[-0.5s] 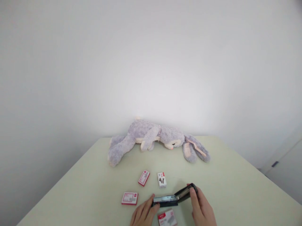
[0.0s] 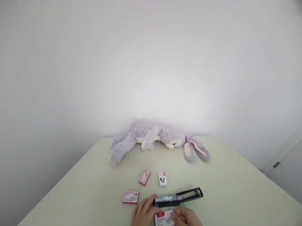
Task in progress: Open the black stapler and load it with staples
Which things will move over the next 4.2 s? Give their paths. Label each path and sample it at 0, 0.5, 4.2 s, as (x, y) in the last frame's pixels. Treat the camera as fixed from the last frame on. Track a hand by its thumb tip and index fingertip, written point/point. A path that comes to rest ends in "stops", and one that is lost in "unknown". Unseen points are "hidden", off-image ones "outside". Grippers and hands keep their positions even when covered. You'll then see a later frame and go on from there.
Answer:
red and white staple box with grey picture: (165, 219) (169, 216) (158, 197)
red and white staple box: (144, 177) (144, 177) (153, 178)
left hand: (165, 225)/(161, 215) outside/(159, 212) (158, 200)/(153, 181)

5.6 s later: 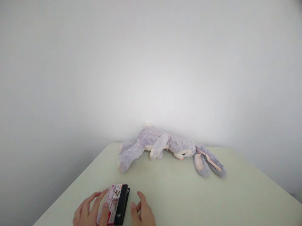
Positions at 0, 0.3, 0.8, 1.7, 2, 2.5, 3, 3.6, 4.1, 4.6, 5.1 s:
black stapler: (122, 204) (122, 204) (122, 204) (122, 204) (122, 204) (122, 204) (122, 204) (122, 204) (122, 199) (165, 197) (175, 196)
left hand: (108, 205)/(111, 190) (160, 219)/(162, 199) (169, 220)/(166, 196) (164, 218)/(164, 198) (163, 215)/(164, 198) (162, 215)/(164, 198) (161, 215)/(164, 198) (160, 214)/(164, 197) unknown
right hand: (135, 201)/(138, 191) (175, 213)/(173, 192) (180, 217)/(179, 199) (180, 218)/(179, 199) (180, 218)/(179, 199) (180, 218)/(179, 199) (180, 218)/(179, 199) (181, 218)/(180, 199) (117, 202)/(129, 179) (174, 203)/(163, 195) (178, 191)/(174, 184)

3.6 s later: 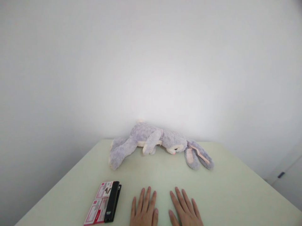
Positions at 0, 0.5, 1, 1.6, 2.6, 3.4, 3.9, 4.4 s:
black stapler: (113, 202) (112, 197) (157, 192) (166, 190) (175, 191) stops
red and white staple box with grey picture: (102, 210) (102, 210) (102, 210) (102, 210) hidden (166, 219) (170, 220) (172, 224)
right hand: (172, 211)/(171, 192) (107, 201)/(120, 177) (165, 196)/(154, 190) (170, 184)/(166, 179) (167, 217)/(165, 216) (178, 215)/(174, 217) (183, 217)/(178, 214) outside/(171, 218)

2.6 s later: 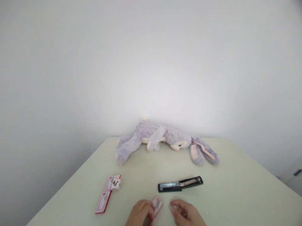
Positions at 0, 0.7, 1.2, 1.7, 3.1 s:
black stapler: (180, 185) (180, 185) (180, 185) (180, 185) (187, 196)
red and white staple box with grey picture: hidden (171, 210) (175, 212) (177, 215) (178, 215)
right hand: (171, 208)/(170, 208) (182, 207)/(179, 209) (188, 210)/(183, 207) (184, 224)/(176, 210) (201, 192)/(196, 192)

